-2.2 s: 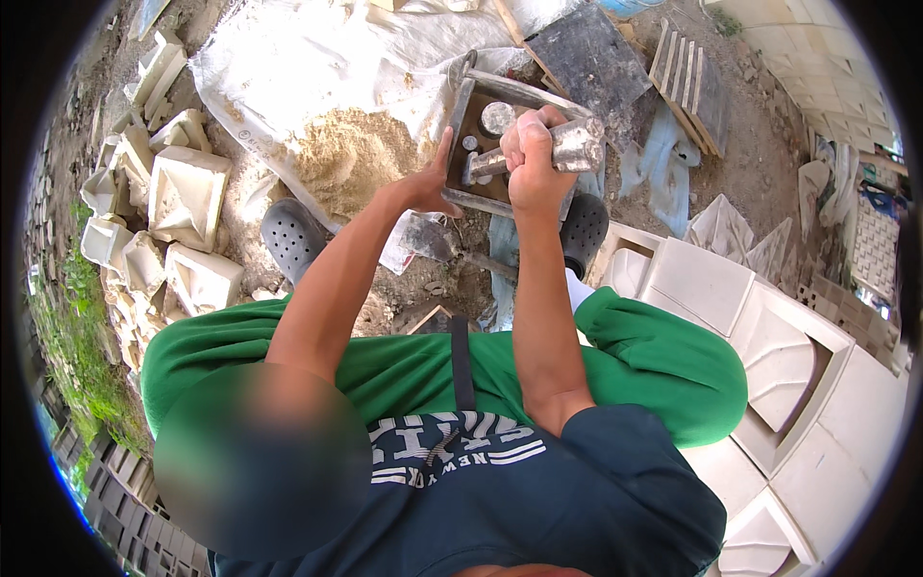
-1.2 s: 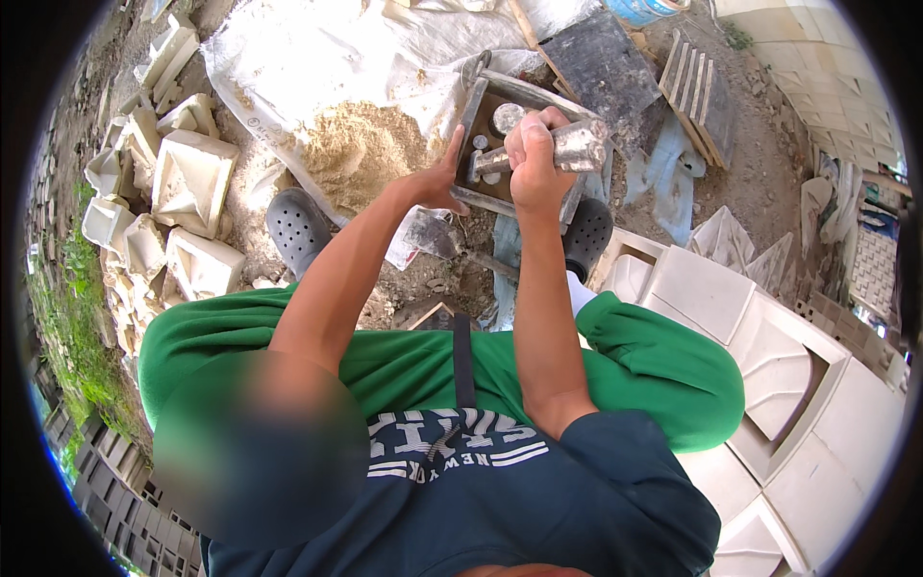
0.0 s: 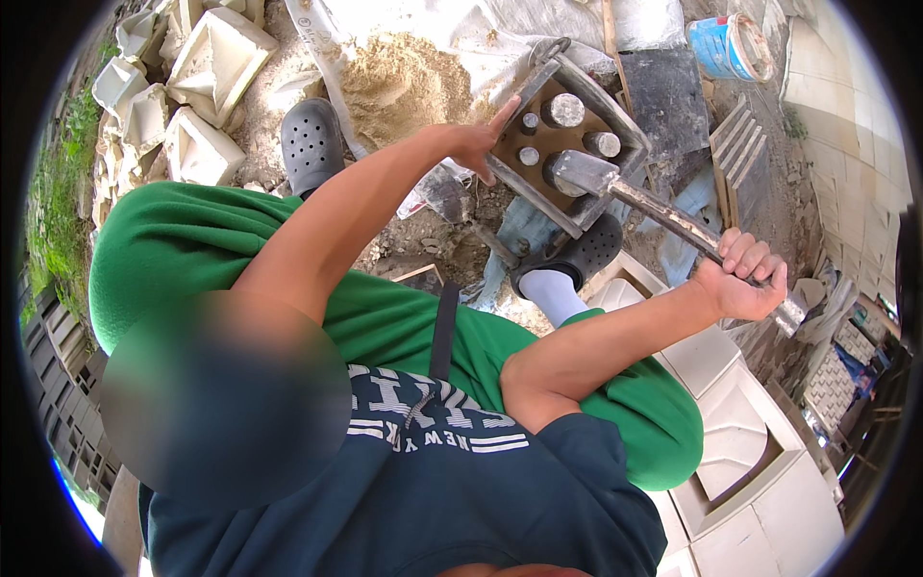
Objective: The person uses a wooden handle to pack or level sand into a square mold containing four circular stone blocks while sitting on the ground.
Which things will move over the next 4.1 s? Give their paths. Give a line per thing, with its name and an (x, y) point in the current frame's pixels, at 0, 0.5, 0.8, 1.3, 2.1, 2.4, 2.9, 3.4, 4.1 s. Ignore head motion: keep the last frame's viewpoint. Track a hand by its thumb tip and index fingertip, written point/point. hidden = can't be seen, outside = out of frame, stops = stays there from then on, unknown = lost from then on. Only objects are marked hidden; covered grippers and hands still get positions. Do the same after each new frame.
metal tamping bar with a flat end: (672, 219) (670, 221) (683, 251) (688, 226) (610, 166) (627, 175) (598, 163) (586, 159) (607, 165)
left hand: (489, 181)/(512, 100) (501, 190)/(514, 102) (522, 175)/(514, 99) (527, 187)/(519, 144) (545, 214)/(531, 160) (547, 215)/(530, 161) (552, 216)/(537, 159) (491, 227)/(520, 211) (503, 121)/(500, 109)
right hand: (785, 267)/(760, 276) (786, 274)/(760, 281) (792, 282)/(759, 290) (769, 264)/(739, 268) (641, 140)/(627, 158) (694, 167)/(675, 176) (653, 138)/(632, 153) (603, 127)/(596, 155) (611, 128)/(599, 144)

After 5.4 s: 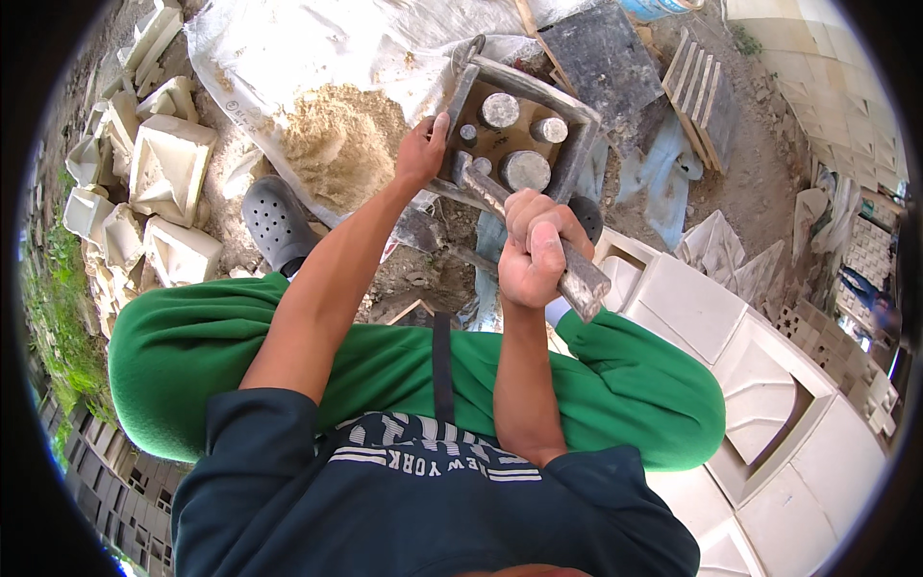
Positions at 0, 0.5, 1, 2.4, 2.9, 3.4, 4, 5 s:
metal tamping bar with a flat end: (531, 231) (527, 214) (536, 217) (539, 214) (532, 208) (537, 207) (540, 199) (532, 201)
right hand: (542, 229)/(536, 247) (539, 212)/(534, 234) (569, 221)/(559, 245) (583, 216)/(568, 240) (565, 203)/(556, 227) (571, 208)/(564, 230) (567, 184)/(557, 210) (570, 198)/(561, 224)

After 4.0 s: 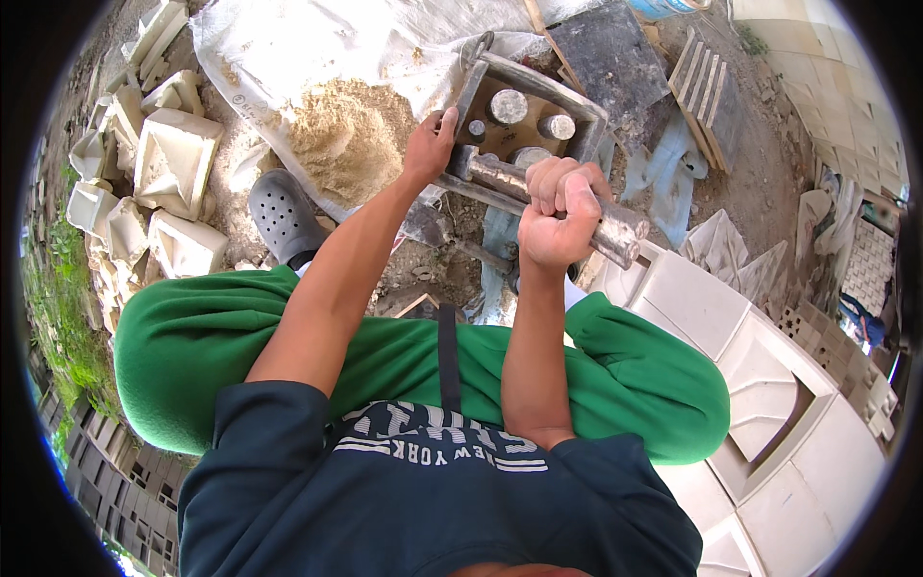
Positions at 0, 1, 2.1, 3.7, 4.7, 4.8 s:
metal tamping bar with a flat end: (549, 195) (542, 197) (550, 204) (546, 220) (544, 206) (545, 202)
right hand: (577, 180)/(566, 206) (579, 194)/(570, 220) (586, 193)/(575, 218) (559, 209)/(555, 232) (573, 201)/(566, 227) (567, 188)/(562, 214)

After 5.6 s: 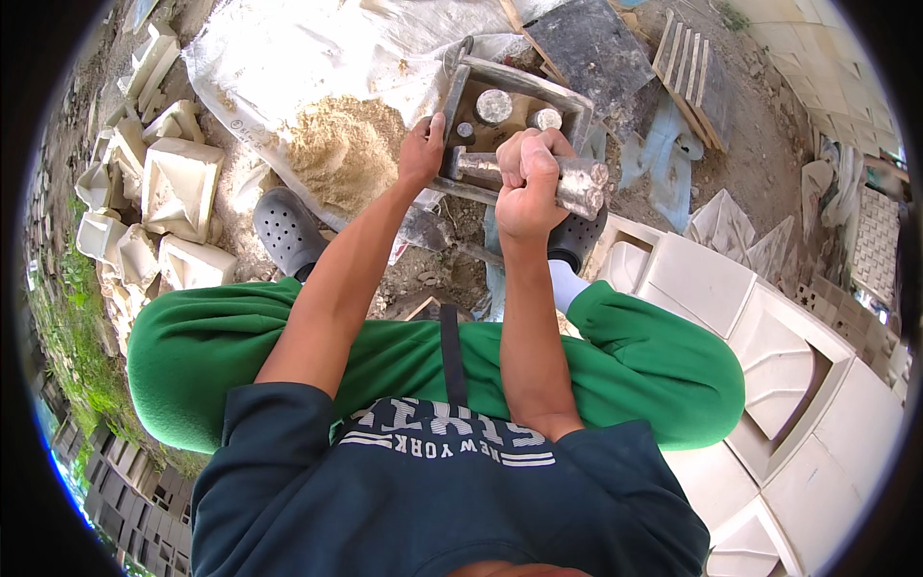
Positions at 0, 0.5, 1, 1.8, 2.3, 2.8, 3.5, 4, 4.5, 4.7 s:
metal tamping bar with a flat end: (525, 173) (560, 209) (633, 249) (673, 264) (676, 251) (661, 237) (617, 142) (542, 105) (548, 122) (532, 125)
left hand: (442, 115)/(442, 123) (444, 114)/(438, 113) (465, 134)/(466, 124) (485, 156)/(475, 128) (473, 157)/(477, 129) (472, 158)/(471, 125) (479, 158)/(471, 131) (476, 150)/(473, 138) stops
right hand: (532, 145)/(532, 174) (579, 214)/(574, 226) (718, 290)/(689, 295) (715, 258)/(689, 275) (712, 252)/(695, 266) (720, 255)/(700, 263) (683, 157)/(633, 173) (584, 114)/(545, 124) (589, 124)/(582, 149) (547, 114)/(548, 136)

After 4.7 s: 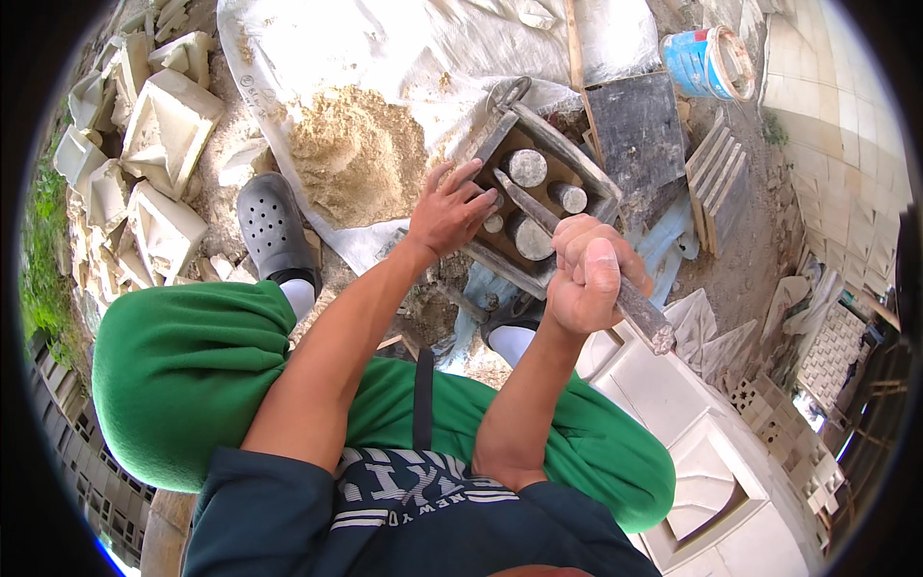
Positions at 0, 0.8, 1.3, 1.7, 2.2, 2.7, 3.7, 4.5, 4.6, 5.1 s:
metal tamping bar with a flat end: (580, 251) (562, 223) (588, 237) (574, 254) (574, 207) (597, 187) (616, 210) (621, 182) (627, 175) (627, 220)
left hand: (490, 209)/(494, 197) (493, 207)/(496, 195) (494, 209)/(498, 195) (493, 208)/(499, 195) (493, 208)/(498, 194) (489, 208)/(497, 194) (494, 205)/(500, 193) (493, 203)/(499, 192) (491, 202)/(496, 191) (456, 177)/(454, 164)
right hand: (602, 251)/(590, 267) (600, 227)/(586, 246) (660, 255)/(632, 279) (628, 270)/(608, 283) (639, 180)/(603, 200) (650, 144)/(628, 170) (660, 163)/(638, 193) (664, 137)/(654, 156) (672, 130)/(665, 145) (681, 175)/(671, 179)

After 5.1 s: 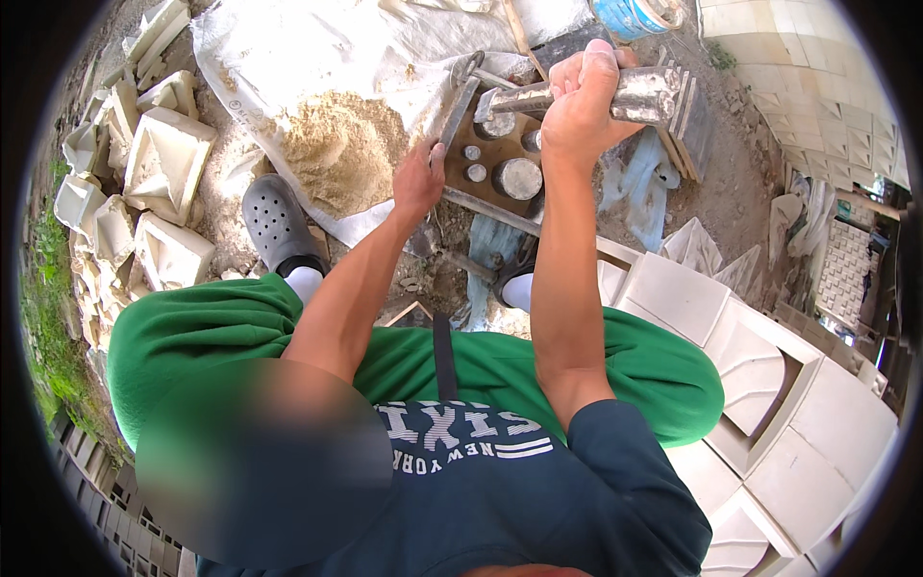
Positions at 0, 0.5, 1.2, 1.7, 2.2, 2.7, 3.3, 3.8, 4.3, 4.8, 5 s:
metal tamping bar with a flat end: (574, 95) (547, 74) (563, 84) (554, 89) (571, 128) (535, 129) (562, 139) (523, 140) (528, 155) (641, 186) (655, 191)
left hand: (438, 147)/(433, 140) (445, 145)/(440, 150) (443, 146)/(437, 153) (441, 147)/(437, 155) (441, 144)/(438, 150) (444, 141)/(439, 152) (442, 142)/(436, 150) (443, 142)/(439, 151) (432, 138)/(428, 150) (351, 131)/(332, 114) (379, 125)/(345, 103)
right hand: (597, 47)/(595, 56) (567, 26)/(566, 35) (589, 38)/(586, 47) (570, 45)/(566, 53) (599, 90)/(605, 99) (559, 83)/(558, 93) (596, 101)/(600, 113) (529, 97)/(533, 102) (530, 119)/(528, 135) (770, 211)/(741, 224) (761, 212)/(734, 225)

